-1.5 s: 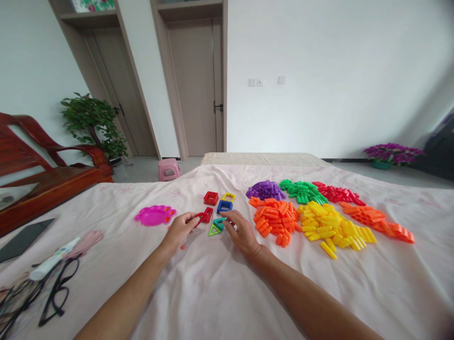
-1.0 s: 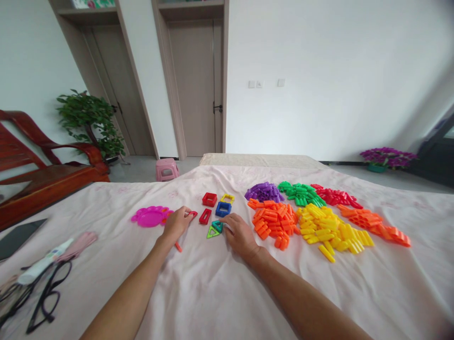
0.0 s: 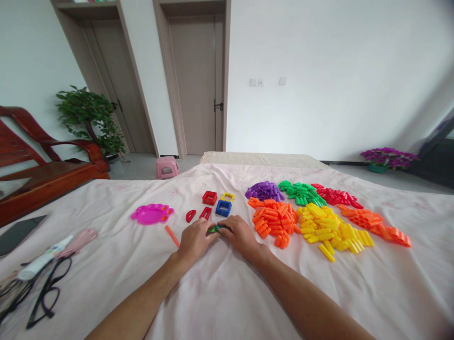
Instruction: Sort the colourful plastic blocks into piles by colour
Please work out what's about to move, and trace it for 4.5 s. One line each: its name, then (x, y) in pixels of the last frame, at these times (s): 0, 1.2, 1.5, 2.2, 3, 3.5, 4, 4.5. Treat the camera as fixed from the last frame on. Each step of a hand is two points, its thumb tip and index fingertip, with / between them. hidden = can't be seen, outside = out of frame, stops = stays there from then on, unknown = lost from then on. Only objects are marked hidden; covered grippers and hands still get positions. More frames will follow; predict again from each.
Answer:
left hand: (217, 233)/(215, 229) (210, 235)/(214, 233) (208, 237)/(214, 230) (209, 241)/(207, 234) (210, 227)/(211, 227) (213, 229)/(216, 227) (217, 236)/(220, 224) (213, 237)/(219, 221)
right hand: (219, 229)/(216, 228) (229, 223)/(223, 216) (229, 221)/(225, 219) (217, 236)/(216, 235) (219, 229)/(215, 229) (218, 232)/(212, 232) (220, 233)/(211, 223) (217, 236)/(216, 233)

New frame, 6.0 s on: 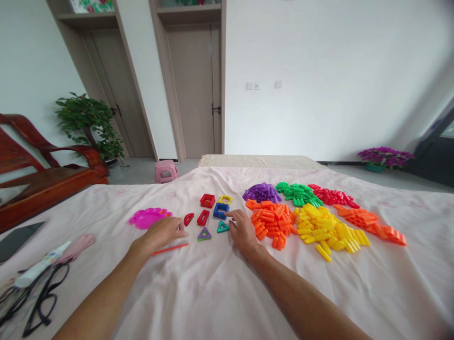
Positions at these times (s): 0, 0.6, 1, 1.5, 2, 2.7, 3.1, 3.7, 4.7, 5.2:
pink paw-shaped paint palette: (149, 217) (149, 217) (149, 217) (149, 217) (149, 217) (149, 217) (149, 217) (149, 217) (151, 213) (201, 177)
red trapezoid magnetic tile: (203, 217) (203, 217) (203, 217) (203, 217) (205, 215) (211, 211) (208, 215) stops
red square magnetic tile: (207, 200) (211, 198) (213, 196) stops
left hand: (186, 233)/(182, 233) (212, 207)/(206, 192) (217, 205)/(209, 194) (215, 202)/(211, 186) (207, 223)/(205, 209) (214, 218)/(208, 206) (201, 215)/(197, 206) (194, 218)/(194, 218) (162, 221)/(168, 214) (191, 179)/(187, 176)
right hand: (233, 223)/(225, 216) (234, 221)/(224, 213) (233, 219)/(223, 213) (233, 218)/(224, 211) (234, 218)/(224, 211) (235, 219)/(225, 213) (235, 220)/(225, 214) (230, 235)/(217, 233) (228, 246)/(219, 244) (227, 246)/(221, 246)

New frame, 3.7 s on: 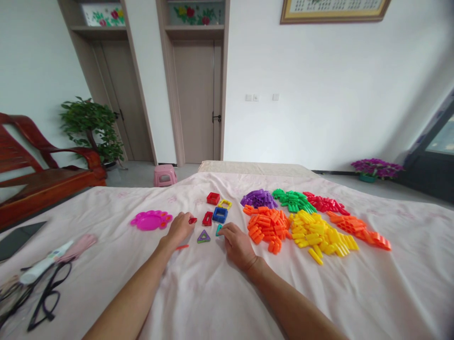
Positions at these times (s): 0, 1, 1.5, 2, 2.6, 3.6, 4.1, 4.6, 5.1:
pink paw-shaped paint palette: (151, 220) (152, 215) (202, 182) (235, 189) stops
left hand: (194, 221)/(193, 221) (163, 223)/(168, 217) (192, 183)/(189, 181) (229, 178)/(225, 174) (176, 243)/(176, 241) (233, 216)/(231, 209) (169, 227)/(174, 220) (171, 231)/(175, 228) (176, 226)/(184, 222)
right hand: (228, 238)/(216, 235) (226, 248)/(218, 246) (226, 247)/(220, 248) (225, 247)/(222, 249) (224, 246)/(218, 245) (214, 331)/(205, 303) stops

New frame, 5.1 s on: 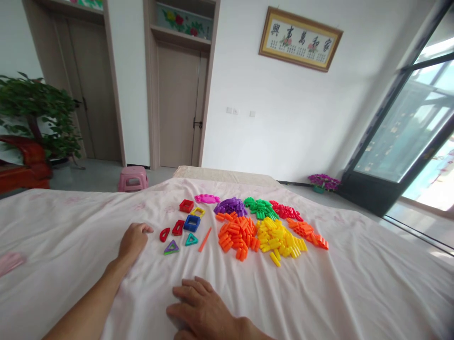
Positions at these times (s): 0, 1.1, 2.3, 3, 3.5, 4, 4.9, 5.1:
left hand: (140, 237)/(150, 232) (146, 230)/(154, 228) stops
right hand: outside/(165, 323) (227, 217)/(224, 215) (220, 217)/(218, 216) (229, 214)/(222, 215) (235, 209)/(233, 212) (235, 210)/(233, 212) (227, 218)/(223, 217) (223, 213)/(220, 215)

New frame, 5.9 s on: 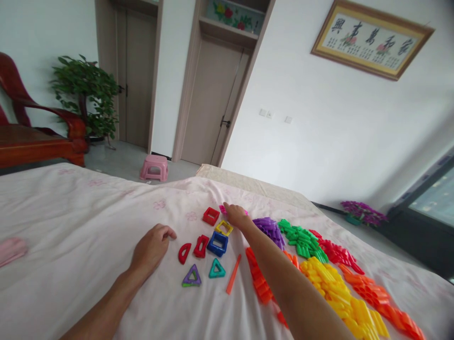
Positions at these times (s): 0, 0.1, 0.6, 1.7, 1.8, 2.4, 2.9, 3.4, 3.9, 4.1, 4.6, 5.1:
pink paw-shaped paint palette: (230, 210) (231, 208) (238, 283) outside outside outside outside outside outside outside outside outside
left hand: (163, 239)/(174, 239) (163, 239)/(174, 239) (165, 236)/(173, 236) (170, 254)/(166, 237) (169, 254)/(165, 237) (169, 254)/(164, 238) (165, 256)/(166, 242) (166, 256)/(167, 242) (166, 257)/(168, 243) (165, 257)/(167, 242) (165, 258)/(168, 243) (173, 260)/(180, 246)
right hand: (230, 214)/(225, 205) (232, 210)/(227, 203) (241, 266)/(240, 255) (283, 322)/(271, 307) (281, 323)/(272, 308) (272, 315)/(265, 306) (266, 317)/(256, 304) (266, 319)/(255, 304) (264, 318)/(253, 300) (265, 322)/(253, 300) (270, 335)/(254, 309) (270, 337)/(255, 312)

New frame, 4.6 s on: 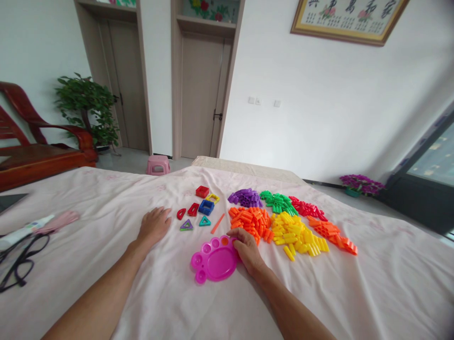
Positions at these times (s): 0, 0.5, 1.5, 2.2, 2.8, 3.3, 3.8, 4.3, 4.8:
red trapezoid magnetic tile: (193, 210) (193, 210) (191, 203) (162, 193) stops
blue square magnetic tiles: (206, 207) (206, 207) (206, 207) (206, 207) (183, 206) (159, 206) (128, 220) stops
yellow square magnetic tile: (213, 198) (213, 198) (213, 198) (213, 198) (212, 199) (166, 201) (157, 202) stops
left hand: (169, 217)/(170, 210) (173, 216)/(178, 210) (188, 207)/(194, 202) (168, 202)/(171, 194) (205, 210)/(210, 202) (158, 208)/(161, 204) (201, 200)/(206, 193) (196, 202)/(199, 201) (189, 204)/(189, 202)

